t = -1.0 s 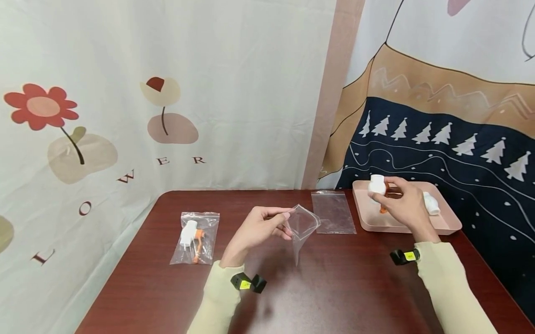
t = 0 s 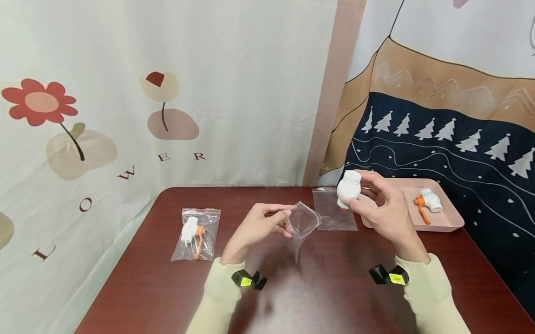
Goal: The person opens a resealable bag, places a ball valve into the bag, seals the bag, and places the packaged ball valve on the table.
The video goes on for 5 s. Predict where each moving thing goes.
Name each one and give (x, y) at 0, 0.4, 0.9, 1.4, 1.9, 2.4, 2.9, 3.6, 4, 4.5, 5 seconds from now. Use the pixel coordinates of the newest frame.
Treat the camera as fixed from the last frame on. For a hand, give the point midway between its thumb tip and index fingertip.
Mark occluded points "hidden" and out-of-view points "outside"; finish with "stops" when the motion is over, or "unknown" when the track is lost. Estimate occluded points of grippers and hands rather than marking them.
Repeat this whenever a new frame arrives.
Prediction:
white ball valve with orange handle: (349, 189) (334, 197) (320, 211) (315, 216) (309, 218) (307, 218) (306, 220) (306, 218) (307, 220) (302, 233) (302, 240)
clear resealable plastic bag: (303, 227) (302, 228) (303, 235) (306, 237) (305, 240) (305, 238) (303, 237) (302, 234) (302, 234) (302, 232) (304, 238)
right hand: (342, 187) (327, 196) (312, 212) (306, 218) (299, 221) (297, 222) (296, 223) (297, 222) (301, 222) (303, 216) (302, 223)

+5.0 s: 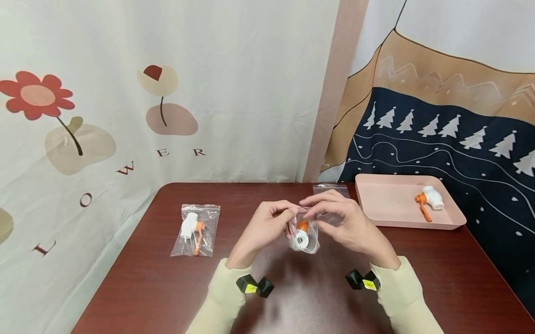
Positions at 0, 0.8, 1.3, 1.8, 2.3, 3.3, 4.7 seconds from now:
white ball valve with orange handle: (302, 238) (309, 253) (320, 239) (307, 223) (299, 218) (299, 227) (303, 238)
clear resealable plastic bag: (304, 236) (309, 247) (323, 236) (317, 220) (309, 218) (307, 226) (306, 239)
left hand: (292, 214) (299, 225) (299, 228) (290, 210) (285, 200) (287, 204) (301, 216)
right hand: (302, 221) (309, 228) (322, 211) (327, 205) (327, 202) (325, 201) (305, 222)

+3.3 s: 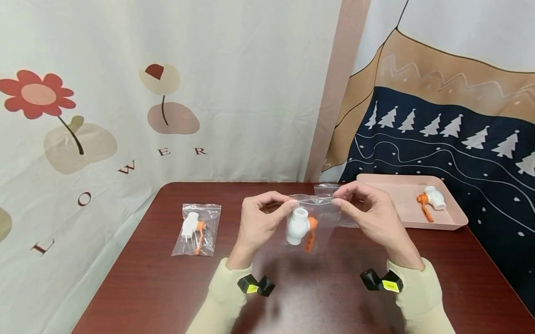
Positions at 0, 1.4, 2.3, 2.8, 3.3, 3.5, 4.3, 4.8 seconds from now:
white ball valve with orange handle: (301, 226) (305, 238) (308, 235) (306, 233) (305, 233) (302, 231) (296, 227) (296, 226)
clear resealable plastic bag: (308, 225) (307, 239) (311, 235) (310, 233) (309, 233) (307, 231) stops
left hand: (289, 204) (302, 216) (304, 218) (299, 214) (298, 212) (296, 210) (288, 204) (286, 204)
right hand: (327, 201) (307, 221) (308, 221) (313, 219) (314, 219) (317, 217) (320, 215) (324, 214)

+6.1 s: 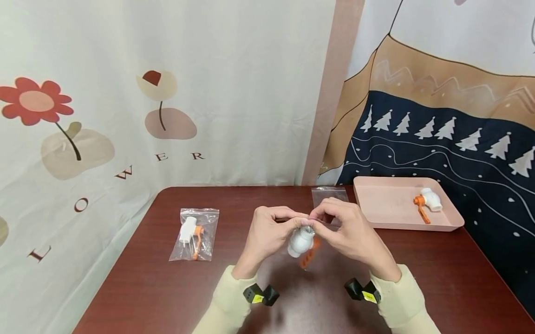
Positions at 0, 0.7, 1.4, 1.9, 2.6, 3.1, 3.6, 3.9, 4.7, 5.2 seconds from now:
white ball valve with orange handle: (303, 242) (301, 240) (291, 230) (292, 230) (294, 228) (298, 229) (299, 225) (290, 225) (255, 215) (234, 220)
clear resealable plastic bag: (305, 245) (304, 242) (299, 233) (301, 232) (303, 230) (308, 232) (307, 228) (299, 229) (260, 218) (239, 223)
left hand: (304, 220) (298, 216) (282, 204) (281, 203) (278, 199) (281, 203) (287, 222) (279, 221) (243, 211) (223, 216)
right hand: (303, 225) (303, 224) (318, 219) (327, 218) (314, 214) (316, 208) (317, 204) (316, 208) (353, 213) (373, 223)

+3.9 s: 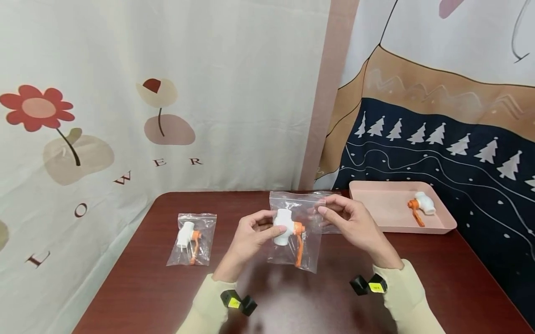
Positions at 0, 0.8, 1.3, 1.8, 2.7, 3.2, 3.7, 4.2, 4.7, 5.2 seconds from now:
white ball valve with orange handle: (287, 227) (252, 218) (231, 224) (229, 232) stops
clear resealable plastic bag: (295, 231) (257, 221) (236, 226) (233, 236) stops
left hand: (276, 223) (240, 214) (221, 220) (218, 228) (216, 232) (220, 221) (264, 218) (300, 222) (320, 223) (319, 221)
right hand: (311, 210) (349, 216) (368, 225) stops

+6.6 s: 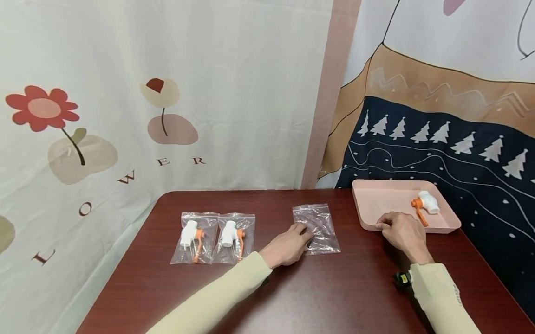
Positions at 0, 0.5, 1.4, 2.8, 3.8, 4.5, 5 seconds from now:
clear resealable plastic bag: (316, 228) (314, 233) (314, 233) (307, 234) (299, 226) (305, 238) (307, 248)
left hand: (303, 242) (298, 233) (292, 214) (291, 208) (281, 201) (291, 213) (303, 220)
right hand: (372, 227) (372, 226) (372, 226) (372, 226) (370, 225) (331, 213) (314, 226)

